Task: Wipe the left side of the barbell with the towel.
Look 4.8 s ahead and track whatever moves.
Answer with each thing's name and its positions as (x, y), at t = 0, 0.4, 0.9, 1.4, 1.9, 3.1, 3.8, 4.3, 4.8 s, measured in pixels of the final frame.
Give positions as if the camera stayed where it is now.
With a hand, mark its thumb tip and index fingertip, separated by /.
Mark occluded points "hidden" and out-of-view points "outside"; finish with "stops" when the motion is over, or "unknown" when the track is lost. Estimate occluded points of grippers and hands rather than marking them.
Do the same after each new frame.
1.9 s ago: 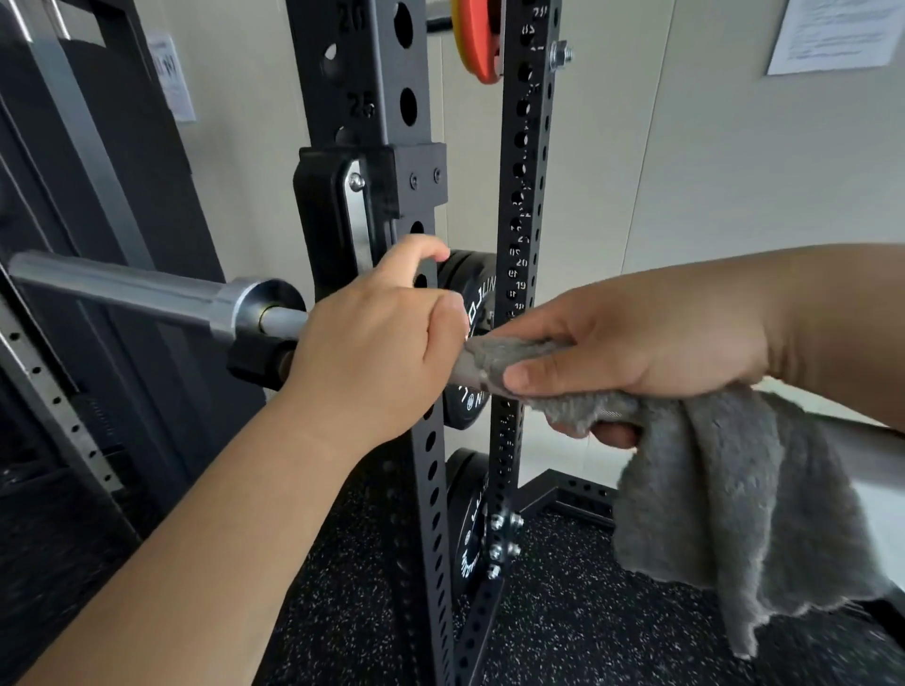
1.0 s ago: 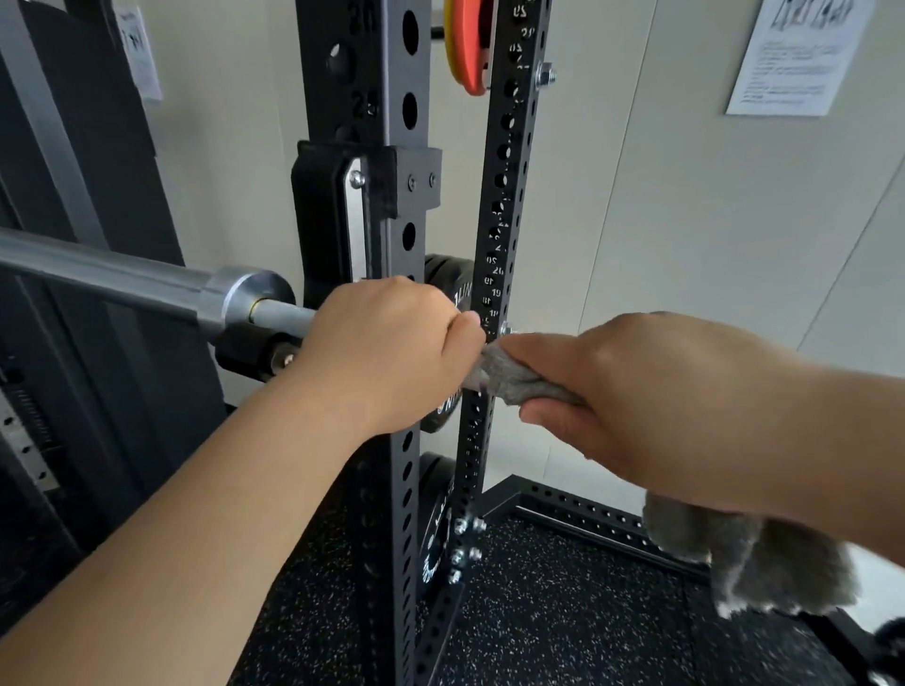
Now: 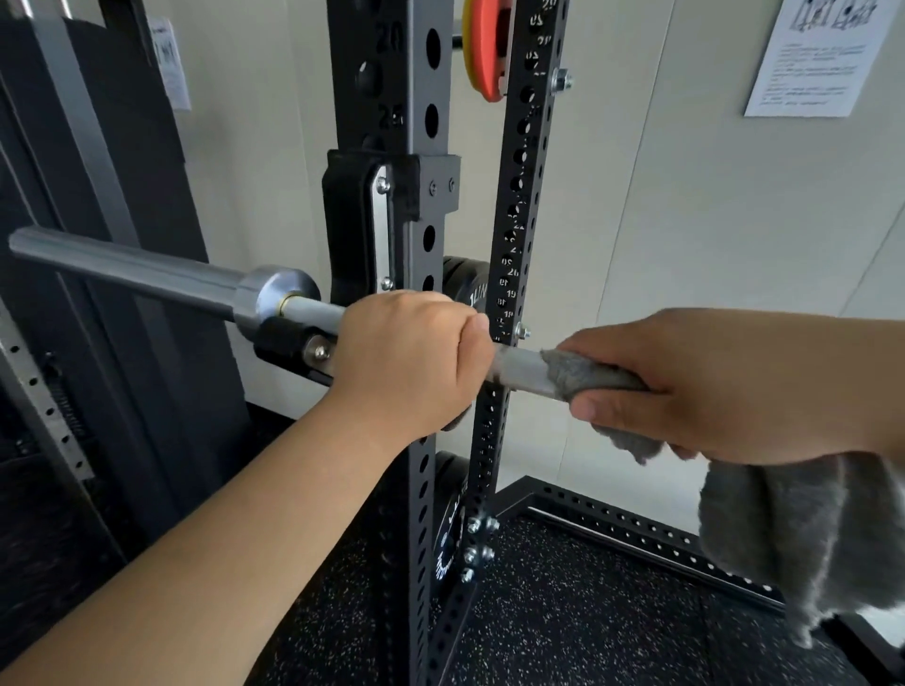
gray towel: (785, 502) (755, 498) (703, 513) (648, 536) (693, 553) (695, 565) (770, 586) (811, 604) (816, 615)
silver barbell: (516, 368) (497, 358) (495, 360) (502, 353) (521, 368) (524, 366) (555, 378) (594, 385) (598, 389)
left hand: (468, 306)/(454, 352) (474, 308)/(439, 353) (474, 304)/(445, 352) (480, 326)/(457, 361) (478, 354)/(470, 347) (524, 339)/(463, 356) (517, 310)/(465, 368) (565, 323)/(521, 372) (568, 316)/(520, 370)
right hand: (559, 395)/(589, 407) (533, 385)/(510, 376) (502, 389)/(545, 367) (512, 393)/(540, 367) (570, 389)/(559, 348) (553, 366)/(592, 374) (611, 383)/(660, 393) (637, 371)/(678, 405) (643, 396)/(666, 365)

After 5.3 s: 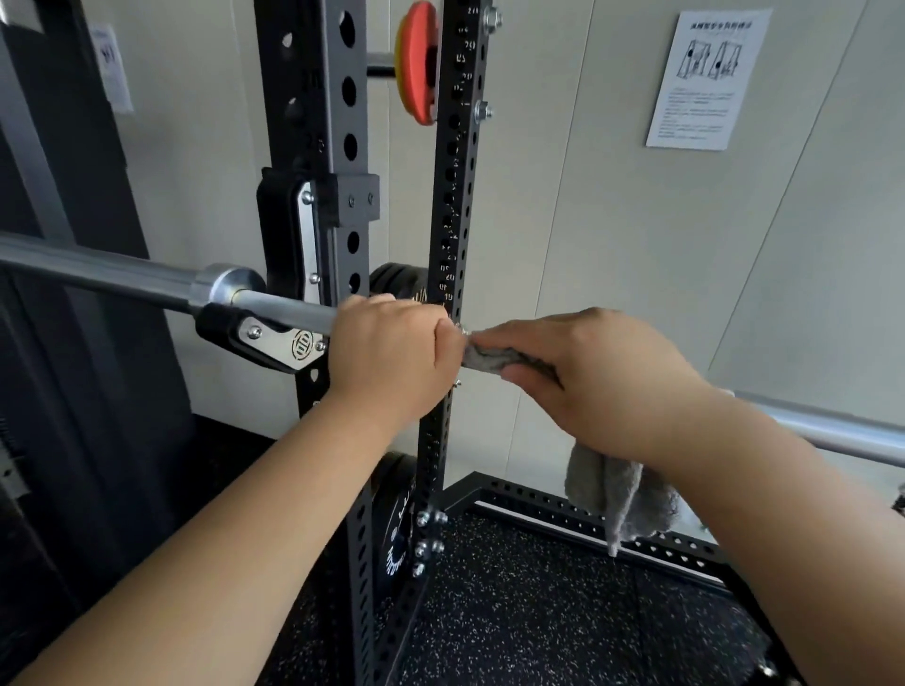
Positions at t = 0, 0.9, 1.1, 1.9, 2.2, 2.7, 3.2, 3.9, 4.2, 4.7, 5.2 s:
gray towel: (617, 481) (583, 490) (608, 478) (603, 493) (576, 481) (641, 496) (705, 516) (660, 529) (691, 526) (632, 536) (622, 504)
silver barbell: (474, 352) (460, 348) (480, 353) (505, 362) (495, 355) (515, 362) (569, 376) (531, 368) (536, 367) (544, 368) (553, 371)
left hand: (435, 317)/(429, 351) (451, 339)/(422, 338) (463, 335)/(418, 344) (470, 330)/(458, 347) (466, 312)/(446, 356) (468, 310)/(447, 356) (534, 336)/(518, 364) (516, 377)/(508, 349) (527, 364)/(494, 348) (507, 325)/(472, 364) (531, 329)/(494, 356)
right hand: (504, 363)/(478, 341) (492, 372)/(450, 328) (544, 395)/(502, 385) (538, 381)/(541, 384) (476, 367)/(490, 325) (551, 356)/(542, 345) (630, 362)/(635, 385) (570, 365)/(578, 369) (588, 348)/(628, 379) (586, 337)/(603, 378) (586, 359)/(609, 379)

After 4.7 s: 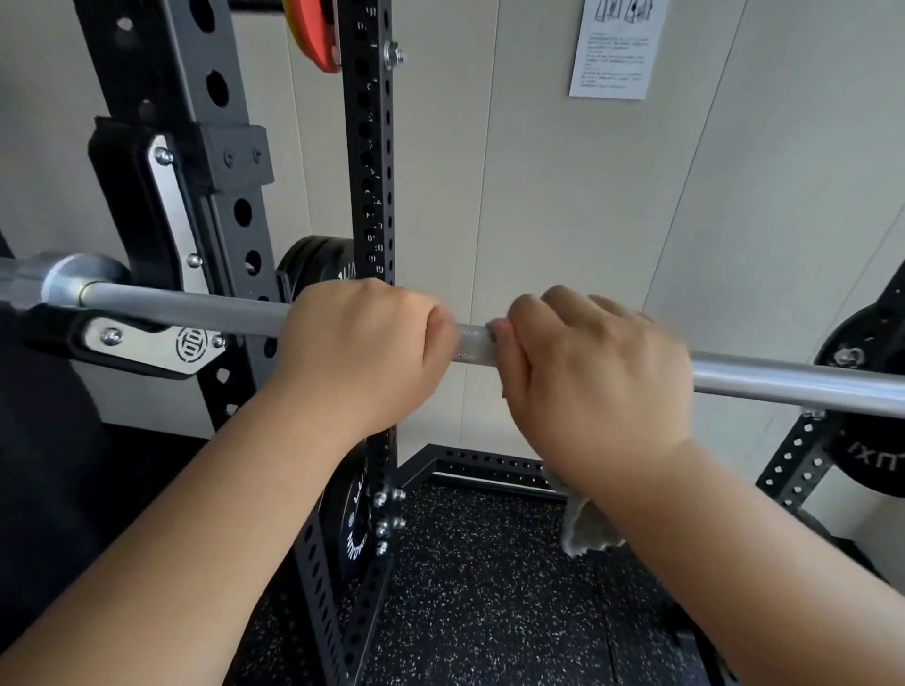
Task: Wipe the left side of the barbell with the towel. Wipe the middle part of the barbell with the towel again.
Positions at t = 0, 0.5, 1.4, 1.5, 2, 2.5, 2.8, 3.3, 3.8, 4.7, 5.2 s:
gray towel: (584, 519) (571, 484) (525, 449) (579, 521) (540, 325) (700, 521) outside outside outside outside outside
silver barbell: (477, 345) (487, 347) (457, 343) (463, 342) (509, 349) (634, 364) (797, 384) outside outside outside outside
left hand: (430, 300)/(395, 348) (458, 301)/(421, 336) (405, 325)/(382, 325) (408, 312)/(377, 330) (475, 290)/(427, 347) (626, 316)/(568, 371) (753, 331)/(708, 388) outside outside outside outside
right hand: (520, 305)/(542, 348) (522, 331)/(548, 349) (514, 314)/(538, 344) (546, 292)/(564, 346) (571, 294)/(588, 355) (667, 321)/(679, 373) (868, 351)/(844, 388) outside outside outside outside

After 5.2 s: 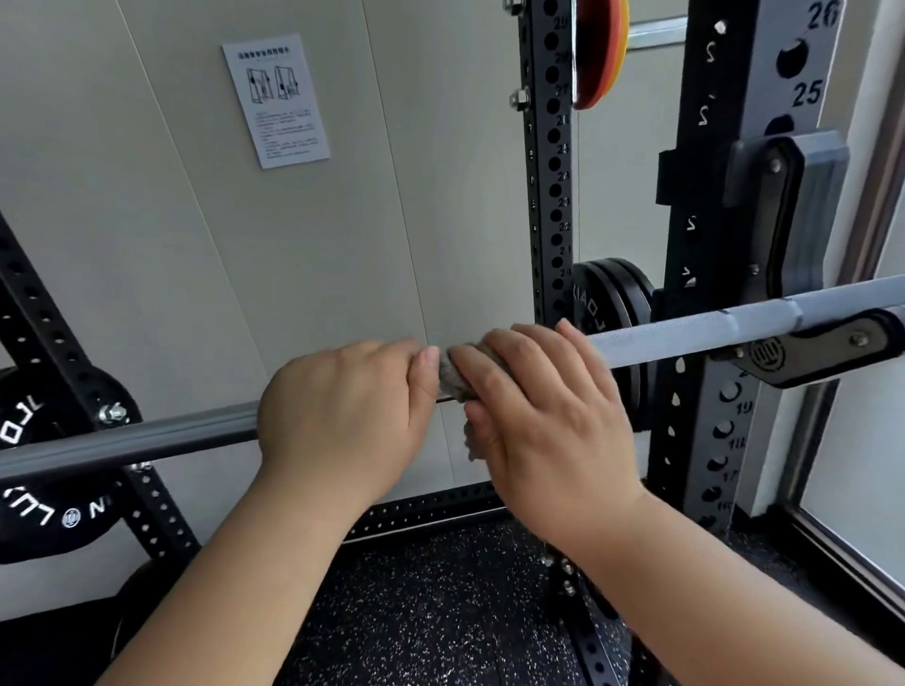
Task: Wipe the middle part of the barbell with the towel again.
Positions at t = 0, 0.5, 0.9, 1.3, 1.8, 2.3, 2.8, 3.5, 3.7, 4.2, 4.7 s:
gray towel: (460, 382) (552, 474) (543, 488) (572, 491) (525, 384) (534, 479) (540, 461) (493, 392) (580, 468) (487, 382) (465, 357)
silver barbell: (438, 380) (451, 380) (447, 378) (442, 382) (465, 375) (461, 377) (460, 379) (463, 377) (450, 379) (449, 380) (437, 371)
left hand: (419, 340)/(391, 389) (460, 375)/(404, 387) (469, 359)/(399, 385) (448, 403)/(410, 377) (430, 341)/(404, 401) (421, 336)/(395, 400) (424, 346)/(400, 392) (432, 359)/(405, 394) (438, 380)/(409, 378) (447, 371)/(408, 386) (451, 353)/(401, 401)
right hand: (480, 385)/(472, 348) (547, 356)/(536, 334) (530, 360)/(528, 342) (571, 335)/(569, 343) (556, 323)/(555, 351) (514, 324)/(529, 357) (557, 311)/(570, 354) (505, 344)/(521, 362) (595, 298)/(603, 343) (521, 324)/(531, 352) (484, 324)/(504, 356)

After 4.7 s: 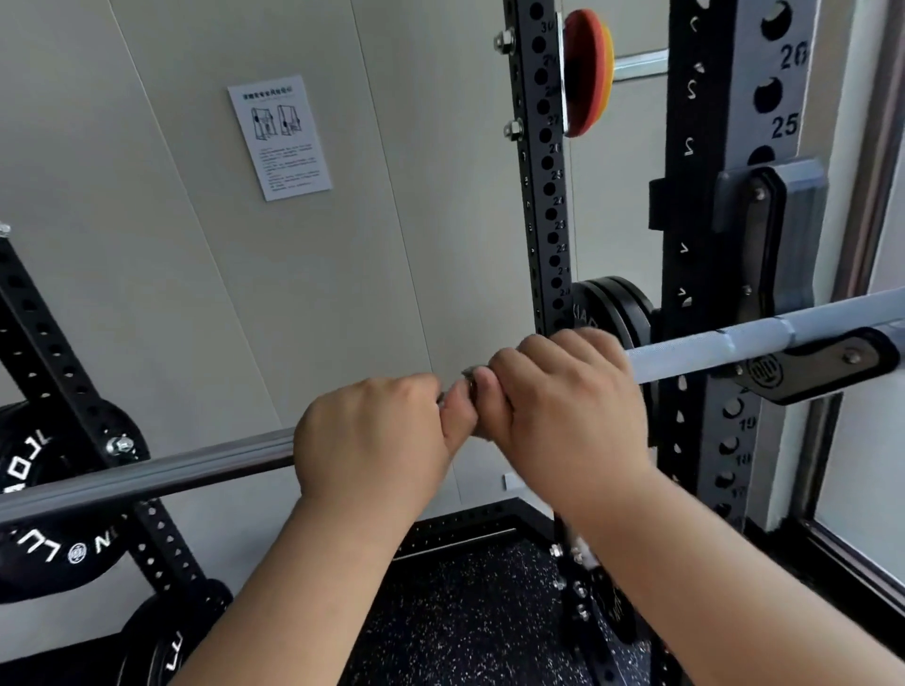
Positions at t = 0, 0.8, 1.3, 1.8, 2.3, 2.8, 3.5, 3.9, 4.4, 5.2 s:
gray towel: (472, 385) (669, 480) (547, 496) (564, 497) (573, 385) (606, 385) (618, 377) (694, 347) (694, 486) (719, 480)
silver barbell: (445, 399) (457, 400) (476, 403) (470, 404) (550, 387) (590, 378) (592, 375) (604, 374) (615, 372) (623, 368)
left hand: (458, 382)/(411, 430) (457, 397)/(426, 409) (442, 379)/(413, 433) (443, 397)/(423, 418) (524, 368)/(499, 411) (562, 328)/(525, 388) (550, 351)/(522, 406) (551, 352)/(521, 409) (552, 354)/(522, 411) (563, 346)/(526, 402)
right hand: (490, 353)/(509, 382) (493, 367)/(510, 386) (543, 354)/(553, 373) (579, 339)/(581, 376) (608, 341)/(601, 364) (641, 344)/(633, 356) (649, 344)/(644, 353) (695, 378)/(693, 328) (747, 381)/(763, 295) (783, 340)/(806, 281)

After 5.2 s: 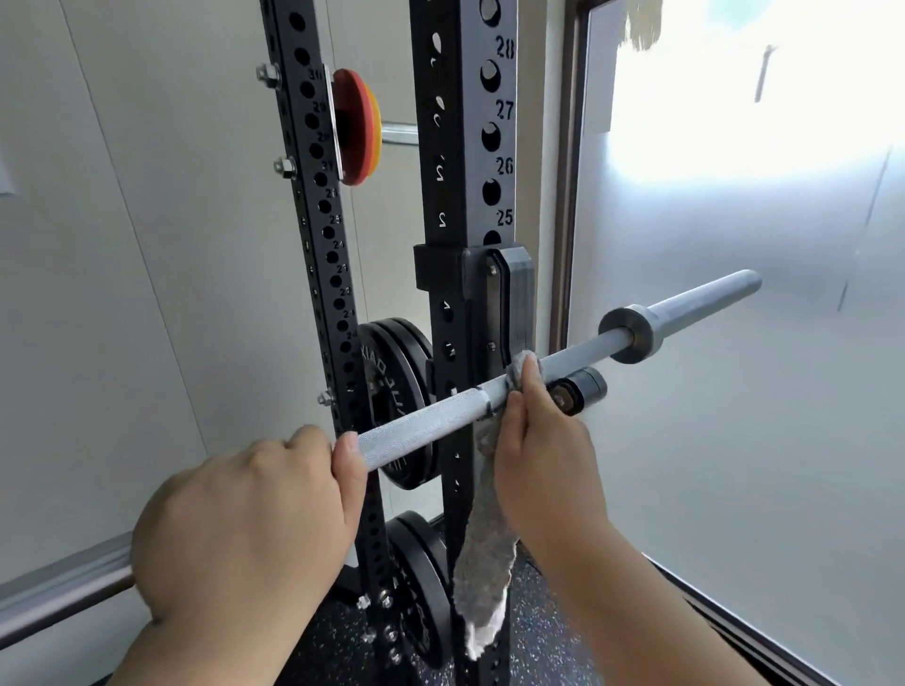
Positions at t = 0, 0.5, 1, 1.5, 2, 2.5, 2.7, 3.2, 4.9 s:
gray towel: (485, 523) (452, 480) (498, 525) (482, 492) (486, 514) (477, 498) (474, 520) (480, 526) (478, 487)
silver barbell: (396, 438) (388, 440) (400, 434) (462, 408) (458, 405) (461, 402) (462, 402) (456, 410) hidden
left hand: (333, 425)/(295, 493) (334, 425)/(290, 492) (336, 423)/(307, 490) (425, 453)/(408, 446) (477, 402)/(427, 416) (443, 390)/(410, 437) (459, 385)/(419, 411) (444, 435)/(403, 434) unknown
right hand: (518, 392)/(528, 342) (468, 422)/(459, 373) (521, 388)/(511, 348) (498, 419)/(493, 356) (514, 414)/(507, 355) (509, 403)/(514, 350) (504, 402)/(501, 356) (508, 404)/(522, 357) (527, 382)/(542, 346)

